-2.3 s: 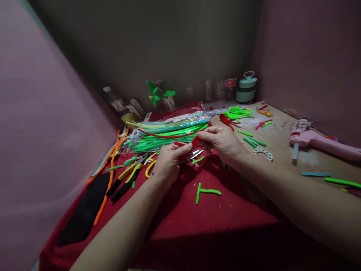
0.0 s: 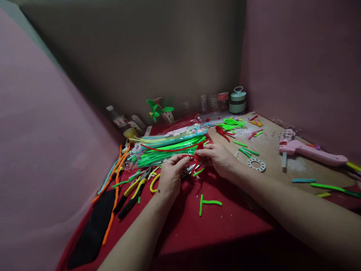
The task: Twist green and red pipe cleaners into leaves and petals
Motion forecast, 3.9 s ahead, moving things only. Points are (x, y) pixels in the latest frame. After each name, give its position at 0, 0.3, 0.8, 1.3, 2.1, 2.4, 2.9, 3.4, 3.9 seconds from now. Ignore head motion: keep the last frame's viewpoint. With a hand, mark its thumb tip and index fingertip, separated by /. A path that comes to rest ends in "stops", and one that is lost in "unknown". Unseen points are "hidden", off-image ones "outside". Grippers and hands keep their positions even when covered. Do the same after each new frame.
small red pipe cleaner petal: (199, 150) (198, 152) (202, 149) (203, 149) (197, 154) (194, 154) (187, 153) stops
left hand: (190, 157)/(190, 159) (195, 160)/(195, 161) (199, 163)/(200, 165) (200, 161)/(199, 165) (194, 158)/(191, 161) (190, 156)/(188, 159) stops
right hand: (195, 152)/(199, 155) (194, 155)/(196, 157) (197, 155)/(197, 154) (197, 154)/(198, 151) (195, 164)/(195, 153) (195, 163)/(196, 160) (193, 166)/(195, 165) (194, 173)/(196, 169) (191, 163)/(192, 161)

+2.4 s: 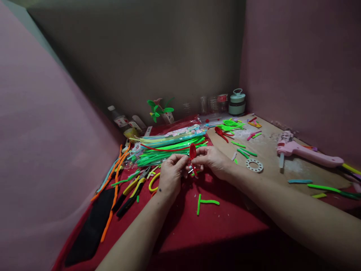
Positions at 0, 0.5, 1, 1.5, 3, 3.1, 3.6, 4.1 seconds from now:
small red pipe cleaner petal: (192, 154) (186, 153) (184, 153) (183, 153) (202, 146) (202, 145) (210, 130) (213, 127)
orange-handled scissors: (189, 170) (189, 170) (189, 170) (189, 170) (180, 176) (180, 175) (178, 177) (170, 159)
left hand: (188, 156)/(187, 159) (190, 158)/(188, 161) (191, 157)/(187, 163) (188, 157)/(186, 161) (175, 180)/(172, 177) (174, 179)/(174, 178) (171, 180)/(176, 175) (173, 168)/(170, 162)
right hand: (193, 163)/(194, 159) (191, 166)/(194, 165) (192, 172)/(194, 169) (189, 163)/(190, 160) (198, 149)/(203, 150) (199, 149)/(203, 149) (208, 135)/(210, 135) (211, 131)/(214, 131)

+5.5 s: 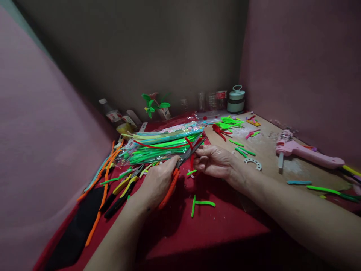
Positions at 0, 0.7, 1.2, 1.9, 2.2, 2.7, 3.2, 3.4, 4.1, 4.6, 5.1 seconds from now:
small red pipe cleaner petal: (193, 153) (195, 150) (197, 139) (182, 153) (191, 152) (196, 139) (227, 121) (215, 130) hidden hidden hidden
long red pipe cleaner: (160, 148) (160, 148) (160, 148) (160, 148) (160, 148) (160, 148) (160, 148) (160, 148) (169, 140) (164, 137) (170, 151)
left hand: (174, 174)/(184, 162) (171, 172)/(176, 169) (173, 178)/(176, 171) (187, 154)/(187, 156) (190, 149)/(193, 150) (179, 149)/(182, 148) (186, 157)/(188, 159) (183, 157)/(185, 159) (177, 146)/(181, 149) (169, 143)/(170, 143) (154, 140)/(156, 139)
right hand: (194, 153)/(199, 151) (193, 153)/(196, 150) (194, 144)/(198, 145) (183, 160)/(188, 166) (187, 155)/(197, 161) (198, 144)/(198, 149) (228, 123)/(224, 122) (217, 129)/(212, 129) (195, 139)/(191, 141) (187, 135)/(183, 138) (191, 134)/(189, 139)

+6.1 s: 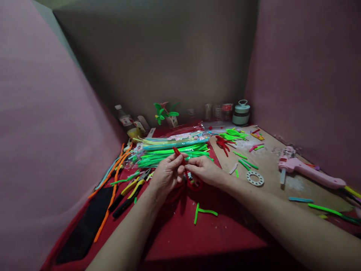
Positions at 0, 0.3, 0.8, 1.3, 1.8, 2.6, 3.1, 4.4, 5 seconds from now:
long red pipe cleaner: (183, 165) (180, 164) (181, 163) (182, 162) (180, 161) (176, 158) (175, 158) (171, 154) (174, 154)
left hand: (185, 156)/(187, 156) (186, 157)/(188, 157) (188, 159)/(190, 156) (188, 162)/(190, 159) (185, 157)/(184, 159) (175, 151)/(175, 152) (186, 157)/(185, 157) (185, 158)/(184, 163) (187, 160)/(184, 166)
right hand: (185, 166)/(188, 175) (185, 167)/(183, 177) (186, 166)/(188, 176) (186, 168)/(188, 176) (185, 162)/(185, 170) (190, 164)/(194, 168) (189, 163)/(196, 168) (188, 169)/(185, 173) (187, 165)/(188, 169)

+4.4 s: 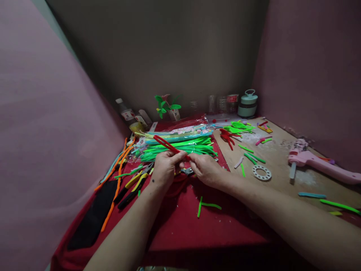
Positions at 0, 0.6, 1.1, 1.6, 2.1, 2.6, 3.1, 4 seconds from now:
left hand: (187, 152)/(186, 157) (189, 153)/(186, 160) (188, 154)/(186, 158) (192, 155)/(191, 159) (190, 154)/(187, 161) (188, 154)/(185, 161) (185, 152)/(178, 162) (188, 155)/(184, 162)
right hand: (190, 163)/(187, 167) (189, 159)/(190, 163) (190, 163)/(191, 165) (191, 161)/(193, 162) (189, 162)/(192, 163) (189, 162)/(192, 164) (193, 153)/(191, 160) (188, 162)/(191, 167)

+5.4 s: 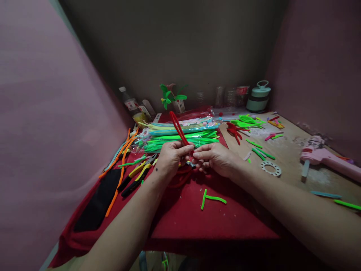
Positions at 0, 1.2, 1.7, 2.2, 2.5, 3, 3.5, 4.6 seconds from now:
long red pipe cleaner: (182, 135) (188, 139) (189, 138) (189, 138) (196, 143) (191, 149) (189, 141) (194, 140)
left hand: (196, 147)/(194, 147) (197, 145)/(191, 153) (197, 145)/(196, 149) (196, 147)/(192, 148) (196, 150)/(198, 149) (192, 157)/(190, 162) (192, 148)/(190, 142) (194, 146)/(191, 150)

